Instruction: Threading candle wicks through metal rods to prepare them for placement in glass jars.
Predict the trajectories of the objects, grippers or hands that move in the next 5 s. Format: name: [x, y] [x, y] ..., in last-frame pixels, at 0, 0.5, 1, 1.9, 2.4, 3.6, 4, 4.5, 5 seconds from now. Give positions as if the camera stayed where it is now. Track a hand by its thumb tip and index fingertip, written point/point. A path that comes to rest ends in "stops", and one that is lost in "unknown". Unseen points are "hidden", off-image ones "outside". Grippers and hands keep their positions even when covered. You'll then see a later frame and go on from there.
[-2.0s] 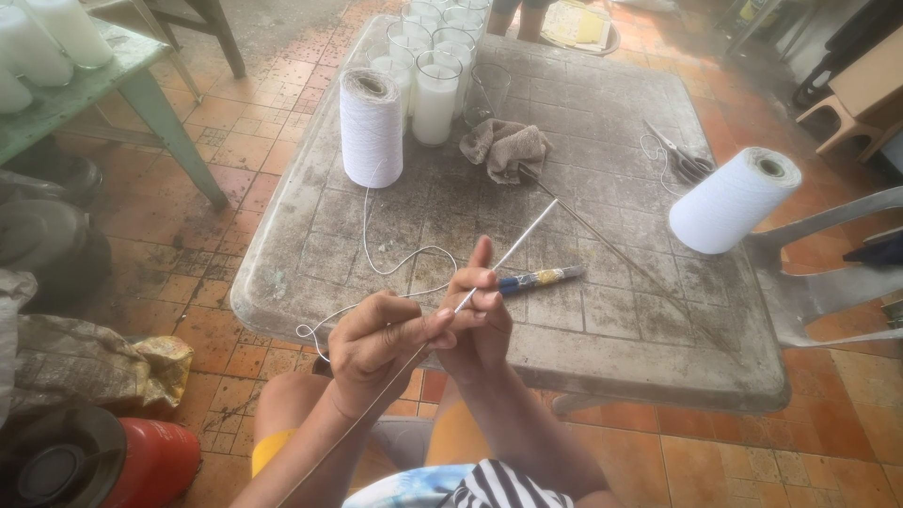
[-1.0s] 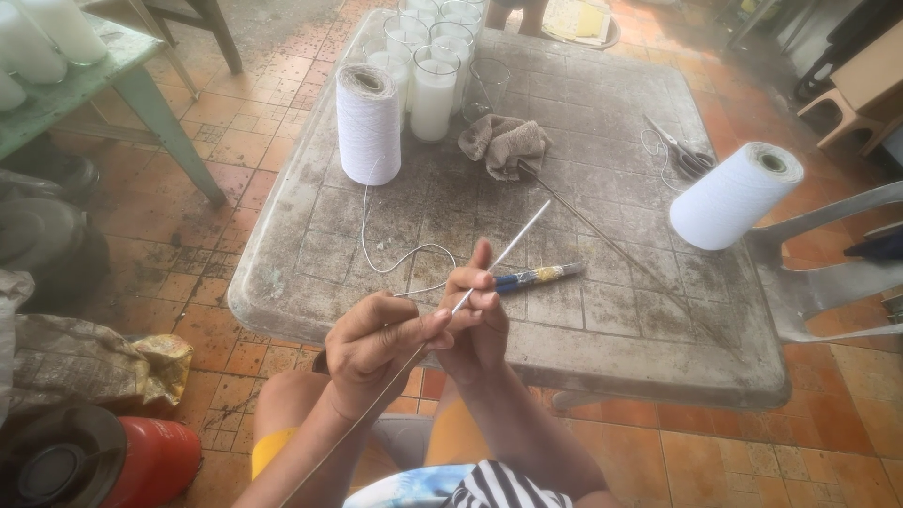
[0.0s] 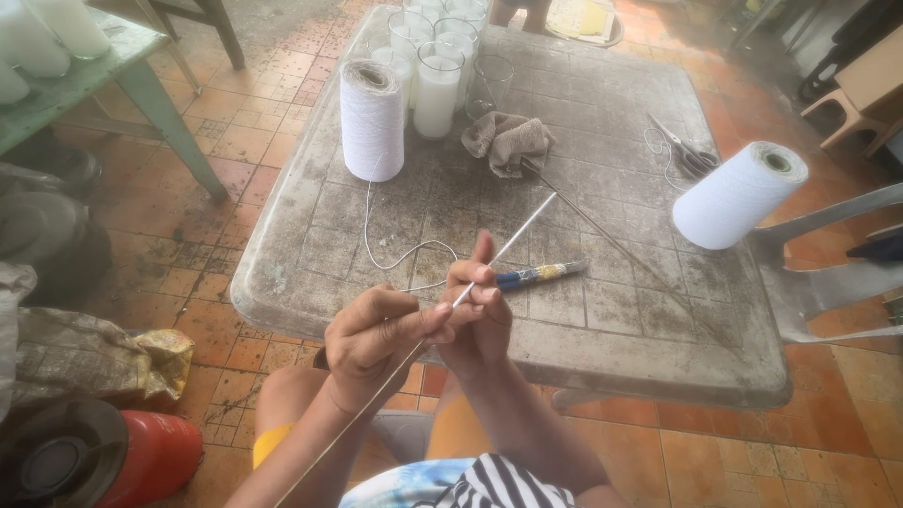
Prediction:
right hand: [503, 274]/[489, 246] [500, 273]/[492, 252] [507, 273]/[495, 251] [513, 275]/[493, 252] [508, 270]/[495, 242] [518, 273]/[505, 271] [520, 272]/[508, 270] [523, 270]/[511, 270] [528, 275]/[514, 270]

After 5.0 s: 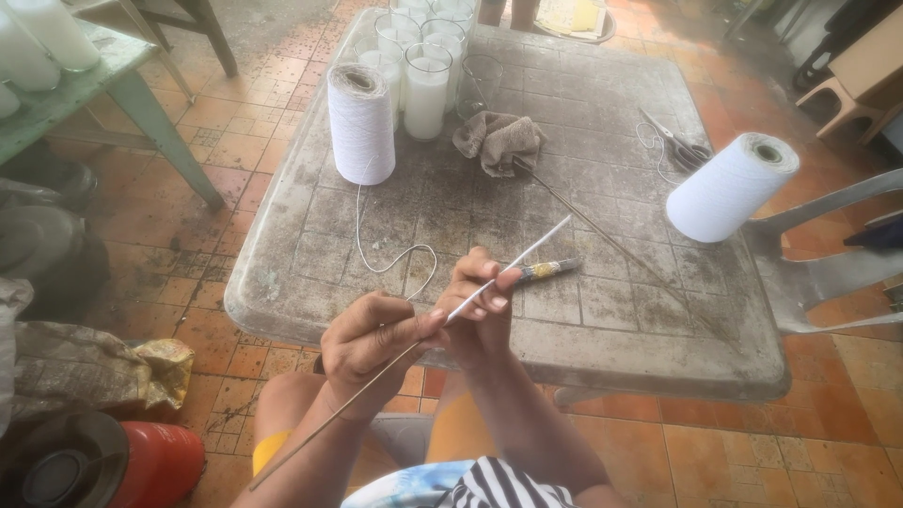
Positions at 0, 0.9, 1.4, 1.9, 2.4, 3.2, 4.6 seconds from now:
thin rod wrapped in white wick: [427, 336] [432, 331] [434, 327] [436, 315] [440, 315] [441, 321] [441, 307]
white wick string: [384, 270] [378, 269] [376, 270] [371, 269] [367, 266] [360, 256] [357, 249]
right hand: [518, 273]/[503, 268] [516, 270]/[502, 265] [515, 270]/[501, 260] [510, 268]/[498, 255] [511, 268]/[498, 238] [517, 269]/[498, 257] [518, 260]/[503, 244]

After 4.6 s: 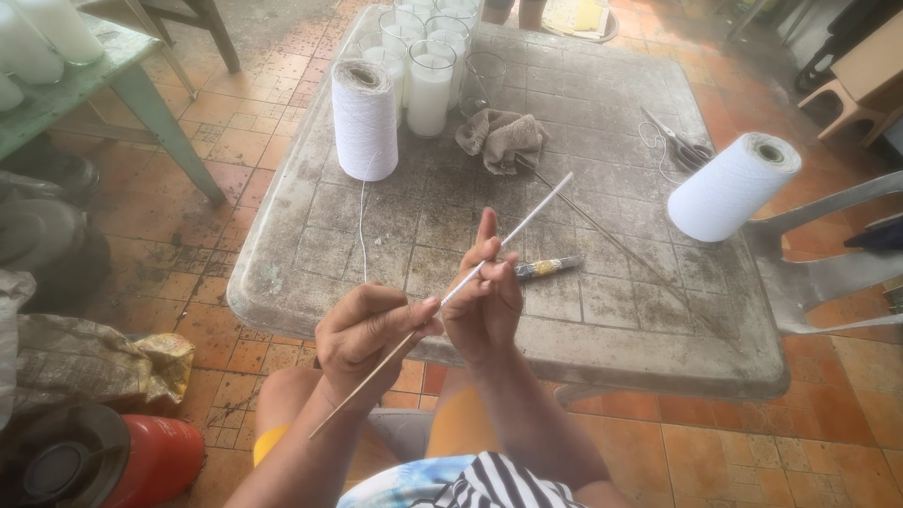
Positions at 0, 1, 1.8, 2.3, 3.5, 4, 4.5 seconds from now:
thin rod wrapped in white wick: [444, 301] [449, 297] [457, 295] [460, 268] [471, 248] [468, 256] [461, 257]
white wick string: [363, 241] [364, 238] [357, 235] [357, 229] [357, 218] stops
left hand: [434, 320]/[444, 304] [438, 323]/[444, 306] [432, 326]/[440, 308] [429, 301]/[432, 287] [430, 279]/[426, 260] [429, 280]/[426, 263] [413, 263]/[411, 255]
right hand: [521, 255]/[507, 239] [515, 254]/[503, 230] [522, 258]/[507, 246] [522, 233]/[509, 237] [520, 234]/[513, 221] [518, 235]/[512, 231] [426, 281]/[429, 273]

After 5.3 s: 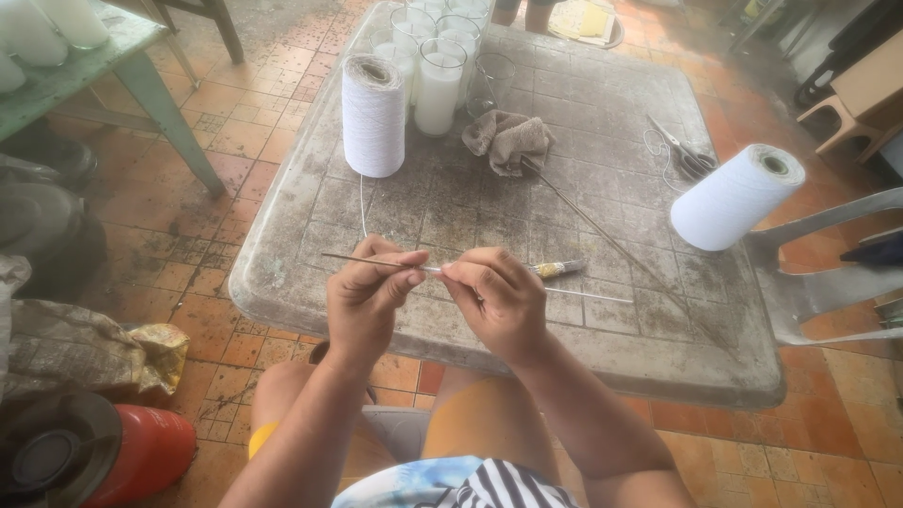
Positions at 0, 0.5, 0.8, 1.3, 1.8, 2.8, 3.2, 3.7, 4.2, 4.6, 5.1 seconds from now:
thin rod wrapped in white wick: [477, 277] [475, 278] [474, 281] [475, 284] [476, 277] [494, 263] [503, 260] [504, 256] [501, 254] [514, 270] [525, 269]
white wick string: [363, 212] [363, 212] [357, 211] [345, 209] [351, 206] [357, 189] [360, 185] [367, 181] [369, 182] [375, 197] [372, 200]
left hand: [422, 268]/[425, 252] [425, 273]/[427, 257] [420, 278]/[426, 264] [417, 287]/[423, 271] [419, 284]/[426, 268] [437, 268]/[445, 249] [441, 261]/[448, 242] [440, 254]/[447, 236] [434, 248]/[438, 233] [443, 261]/[440, 239] [432, 253]/[434, 247]
right hand: [443, 268]/[442, 271] [446, 268]/[446, 272] [441, 282]/[444, 276] [451, 278]/[449, 276] [454, 275]/[450, 269] [484, 267]/[486, 253] [496, 264]/[498, 250] [502, 257]/[500, 248] [498, 257]/[496, 249] [461, 256]/[455, 253] [466, 252]/[460, 249]

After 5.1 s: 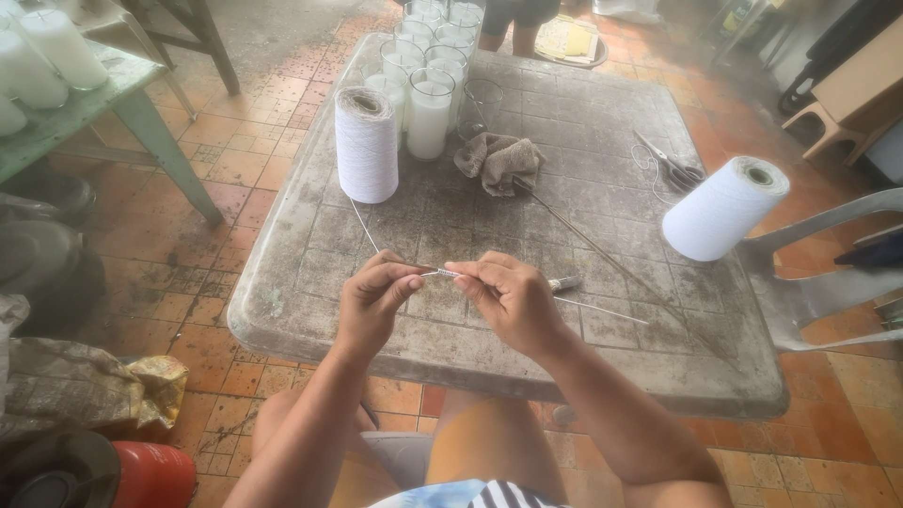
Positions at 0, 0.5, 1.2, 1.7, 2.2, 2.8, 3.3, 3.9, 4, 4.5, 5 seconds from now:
thin rod wrapped in white wick: [516, 288] [513, 281] [533, 276] [544, 281] [498, 289] [473, 261] [512, 263] [507, 266] [509, 268] [487, 252] hidden
white wick string: [364, 226] [357, 230] [349, 235] [335, 245] [361, 238] [353, 227] [365, 230] [377, 236] [377, 237] [357, 227] hidden
left hand: [425, 275]/[426, 270] [425, 281]/[426, 277] [417, 283]/[419, 281] [426, 302]/[423, 274] [444, 303]/[446, 270] [406, 272]/[413, 264] [423, 282]/[428, 273] [440, 303]/[441, 287] [441, 305]/[442, 288] [426, 284]/[435, 276] [252, 21]/[229, 77]
right hand: [457, 274]/[451, 271] [469, 267]/[462, 260] [479, 262]/[474, 261] [469, 277]/[463, 279] [450, 291]/[441, 287] [476, 303]/[475, 296] [499, 270]/[495, 254] [509, 278]/[506, 255] [512, 276]/[509, 264] [507, 264]/[487, 232] [334, 154]/[369, 80]

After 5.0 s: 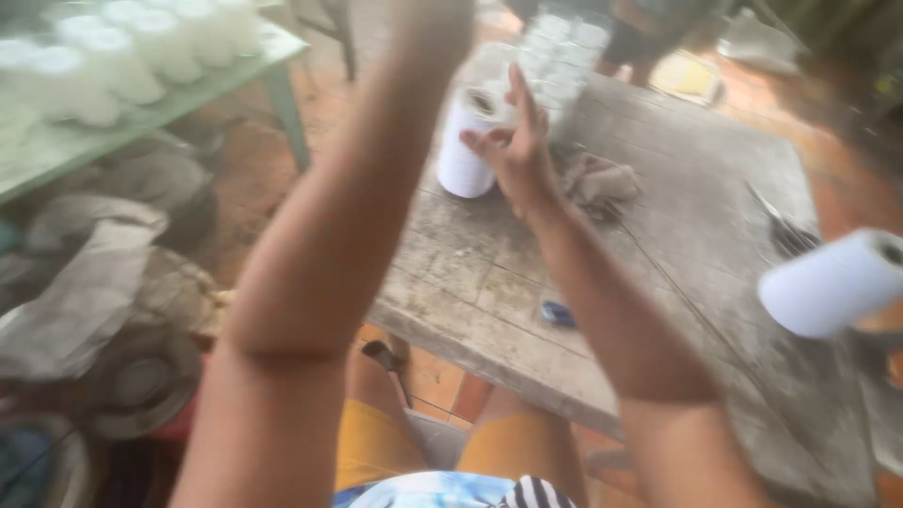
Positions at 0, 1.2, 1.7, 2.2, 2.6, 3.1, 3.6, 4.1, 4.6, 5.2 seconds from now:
thin rod wrapped in white wick: hidden [269, 32] [180, 116] [216, 126] [514, 153] [641, 274] [649, 307] [633, 300] [629, 299] [625, 298]
white wick string: hidden [434, 4] [342, 88] [393, 271] [459, 244] [501, 233] [528, 240] [521, 240] stops
left hand: outside/[435, 40] [107, 122]/[121, 97] [89, 220]/[102, 199] [142, 213]/[150, 202] [359, 179]/[369, 175] [536, 263]/[542, 267] [577, 331]/[582, 313] [573, 326]/[577, 310] [566, 323]/[577, 310] [573, 334]/[581, 315]

